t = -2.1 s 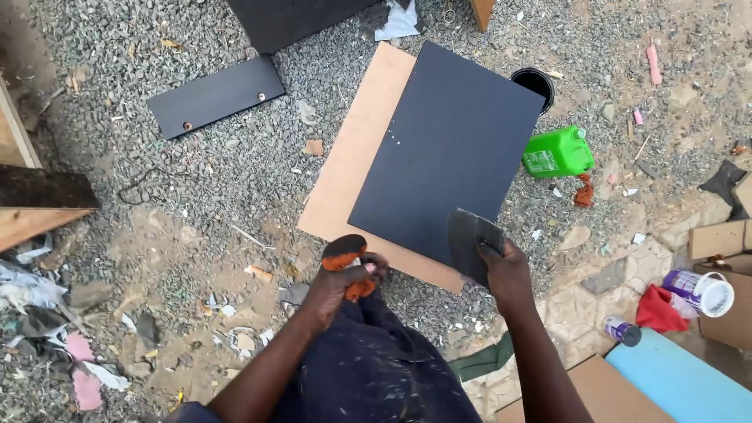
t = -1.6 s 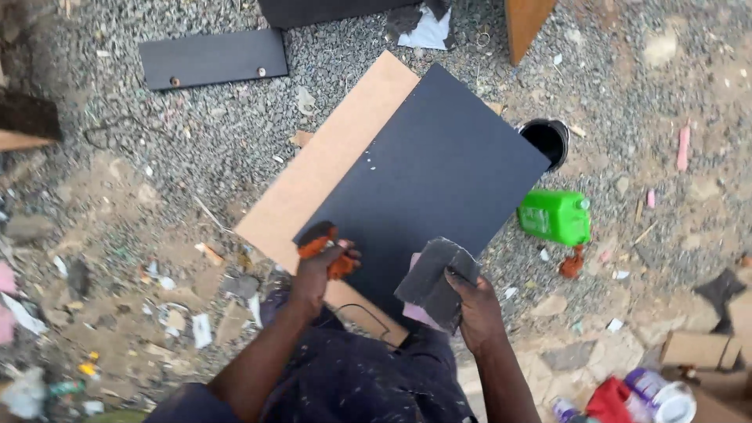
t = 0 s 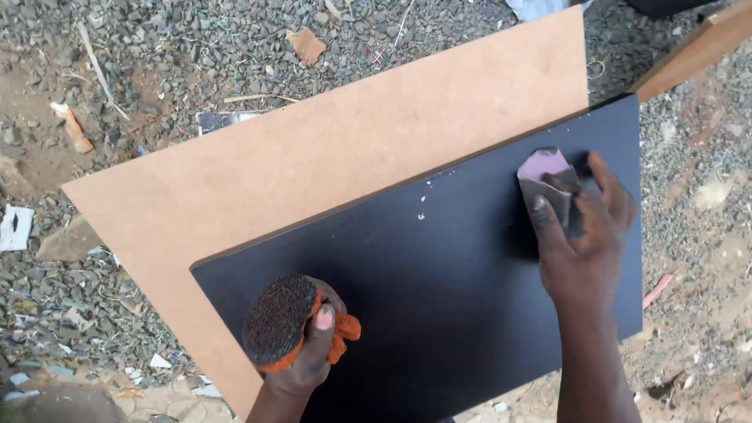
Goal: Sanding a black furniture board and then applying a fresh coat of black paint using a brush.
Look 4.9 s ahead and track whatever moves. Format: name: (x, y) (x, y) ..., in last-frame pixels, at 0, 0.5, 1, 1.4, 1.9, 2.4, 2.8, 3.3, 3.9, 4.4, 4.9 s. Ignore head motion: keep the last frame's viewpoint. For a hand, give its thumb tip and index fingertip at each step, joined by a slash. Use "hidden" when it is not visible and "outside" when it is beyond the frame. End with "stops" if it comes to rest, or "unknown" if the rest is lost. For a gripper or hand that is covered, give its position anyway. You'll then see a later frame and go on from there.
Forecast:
folded grey and purple sandpaper: (548, 190) (483, 228) (439, 230) (425, 233) (427, 243) (428, 252) (406, 259) (465, 230) (434, 241) (465, 217) (440, 225)
orange cloth pad with black tip: (288, 323) (303, 334) (342, 339) (348, 336) (352, 338) (349, 334) (340, 333) (343, 332) (341, 328) (342, 324) (336, 328)
left hand: (336, 313)/(342, 305) (350, 311)/(349, 304) (361, 295)/(364, 302) (356, 292)/(361, 299) (357, 295)/(360, 304) (358, 296)/(362, 301) (360, 300)/(362, 302) (366, 302)/(362, 302) (373, 310)/(374, 308) (370, 310)/(360, 311) (372, 305)/(370, 306)
right hand: (538, 201)/(556, 185) (473, 230)/(477, 214) (429, 219)/(432, 216) (416, 223)/(420, 242) (424, 218)/(430, 227) (425, 216)/(432, 235) (399, 232)/(408, 243) (475, 180)/(478, 200) (433, 195)/(448, 212) (482, 165)/(491, 192) (457, 171)/(467, 199)

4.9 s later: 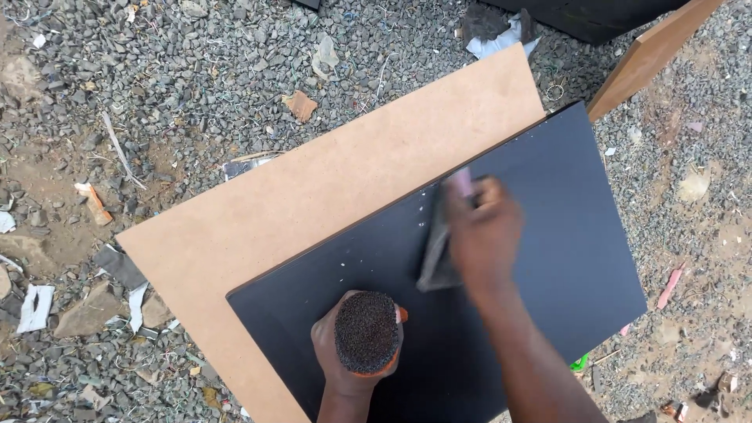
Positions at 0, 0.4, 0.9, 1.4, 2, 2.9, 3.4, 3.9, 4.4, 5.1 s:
folded grey and purple sandpaper: (445, 233) (456, 221) (519, 184) (477, 215) (558, 153) (484, 197) (432, 248) (418, 261) (414, 264) (424, 269)
orange cloth pad with black tip: (368, 334) (368, 332) (346, 340) (359, 335) (367, 334) (338, 338) (353, 341) (362, 334) (360, 341) (350, 342)
left hand: (397, 308)/(395, 310) (381, 311)/(376, 325) (376, 309)/(378, 325) (387, 304)/(383, 316) (398, 304)/(388, 314) (392, 316)/(387, 321) (389, 319)/(385, 323) (395, 314)/(379, 313) (395, 317)/(389, 324) (383, 322)/(373, 321)
right hand: (451, 184)/(464, 207) (466, 178)/(472, 194) (534, 138)/(550, 160) (476, 168)/(491, 186) (515, 160)/(566, 130) (461, 227)/(453, 202) (422, 228)/(432, 245) (425, 219)/(425, 224) (413, 229)/(422, 244) (422, 237)/(432, 251)

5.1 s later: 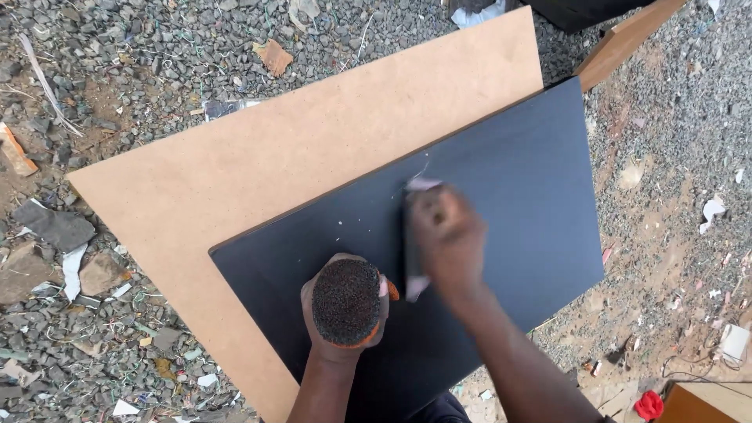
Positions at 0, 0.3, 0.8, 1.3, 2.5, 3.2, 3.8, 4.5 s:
folded grey and purple sandpaper: (417, 233) (428, 227) (455, 219) (545, 160) (567, 102) (503, 143) (513, 143) (565, 107)
orange cloth pad with black tip: (348, 302) (347, 301) (320, 304) (128, 390) (287, 294) (288, 285) (298, 273) (306, 272)
left hand: (383, 281)/(370, 281) (374, 279)/(368, 281) (349, 280)/(358, 287) (152, 360)/(200, 342) (323, 257)/(316, 250) (325, 248)/(320, 253) (336, 238)/(331, 250) (339, 237)/(329, 240)
right hand: (418, 200)/(426, 214) (444, 189)/(445, 202) (468, 173)/(471, 184) (531, 182)/(552, 188) (534, 110)/(576, 77) (491, 170)/(474, 125) (498, 174)/(479, 136) (549, 127)/(541, 113)

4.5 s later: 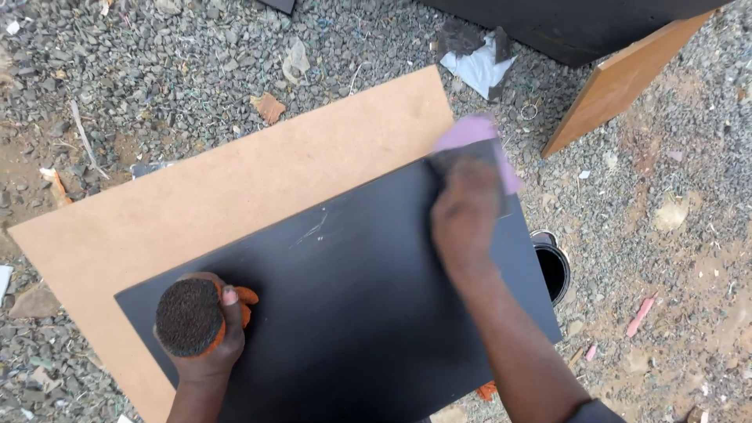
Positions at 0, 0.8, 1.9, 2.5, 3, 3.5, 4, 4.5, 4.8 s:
folded grey and purple sandpaper: (476, 161) (297, 267) (342, 235) (326, 250) (319, 255) (312, 269) (313, 261) (347, 273) (314, 329)
orange cloth pad with black tip: (194, 317) (195, 314) (190, 315) (192, 320) (204, 321) (195, 318) (179, 320) (174, 318) (212, 309)
left hand: (233, 285)/(230, 287) (229, 290)/(217, 275) (225, 294)/(214, 292) (224, 315)/(208, 286) (235, 321)/(218, 285) (224, 305)/(208, 283) (213, 303)/(202, 307) (205, 306)/(204, 303) (243, 323)/(261, 273)
right hand: (459, 180)/(455, 166) (263, 308)/(241, 266) (315, 245)/(380, 224) (328, 241)/(332, 245) (308, 237)/(329, 246) (297, 254)/(322, 264) (306, 244)/(318, 243) (343, 284)/(370, 244) (303, 351)/(310, 337)

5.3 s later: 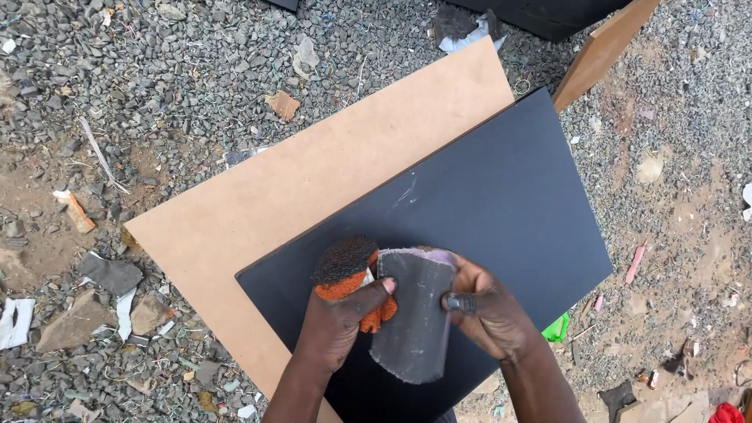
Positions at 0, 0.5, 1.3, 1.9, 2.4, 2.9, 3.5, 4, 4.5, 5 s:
folded grey and purple sandpaper: (414, 313) (444, 265) (409, 237) (487, 276) (495, 346) (496, 370) (612, 291) (579, 259) (530, 172) (459, 204)
orange cloth pad with black tip: (348, 273) (320, 274) (275, 289) (296, 276) (299, 262) (302, 259) (304, 270) (251, 266) (81, 368) outside
left hand: (390, 282)/(383, 252) (359, 261)/(359, 254) (305, 263)/(315, 269) (335, 255)/(338, 275) (333, 258)/(327, 259) (335, 257)/(331, 252) (335, 260)/(330, 269) (288, 251)/(299, 256) (114, 343)/(154, 319) (62, 398)/(109, 366)
right hand: (441, 302)/(419, 253) (461, 276)/(458, 259) (386, 259)/(376, 209) (465, 284)/(470, 245) (491, 337)/(491, 307) (497, 373)/(476, 344) (568, 282)/(599, 266) (525, 248)/(540, 222) (477, 171)/(508, 141) (426, 205)/(444, 169)

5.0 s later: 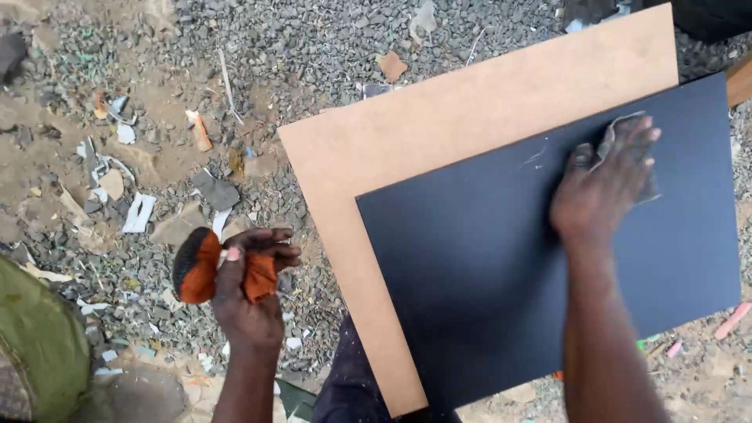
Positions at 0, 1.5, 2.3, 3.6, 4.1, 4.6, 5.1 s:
folded grey and purple sandpaper: (626, 159) (444, 149) outside (631, 294) (646, 295) (677, 298) (688, 296)
orange cloth pad with black tip: (209, 267) (510, 272) (731, 363) (635, 366) (651, 372) (668, 367) (665, 364)
green plastic jug: (642, 344) (642, 344) (642, 344) (637, 342) (660, 347) (681, 345) (691, 337)
left hand: (235, 246)/(267, 233) (505, 322)/(489, 281) (717, 297)/(694, 282) (605, 320)/(605, 320) (623, 334)/(620, 327) (662, 330)/(653, 323) (670, 328)/(653, 321)
right hand: (570, 160)/(602, 125) (494, 305)/(484, 294) (705, 350)/(711, 332) (633, 368)/(634, 350) (648, 374)/(649, 358) (665, 367)/(668, 351) (662, 368)/(669, 346)

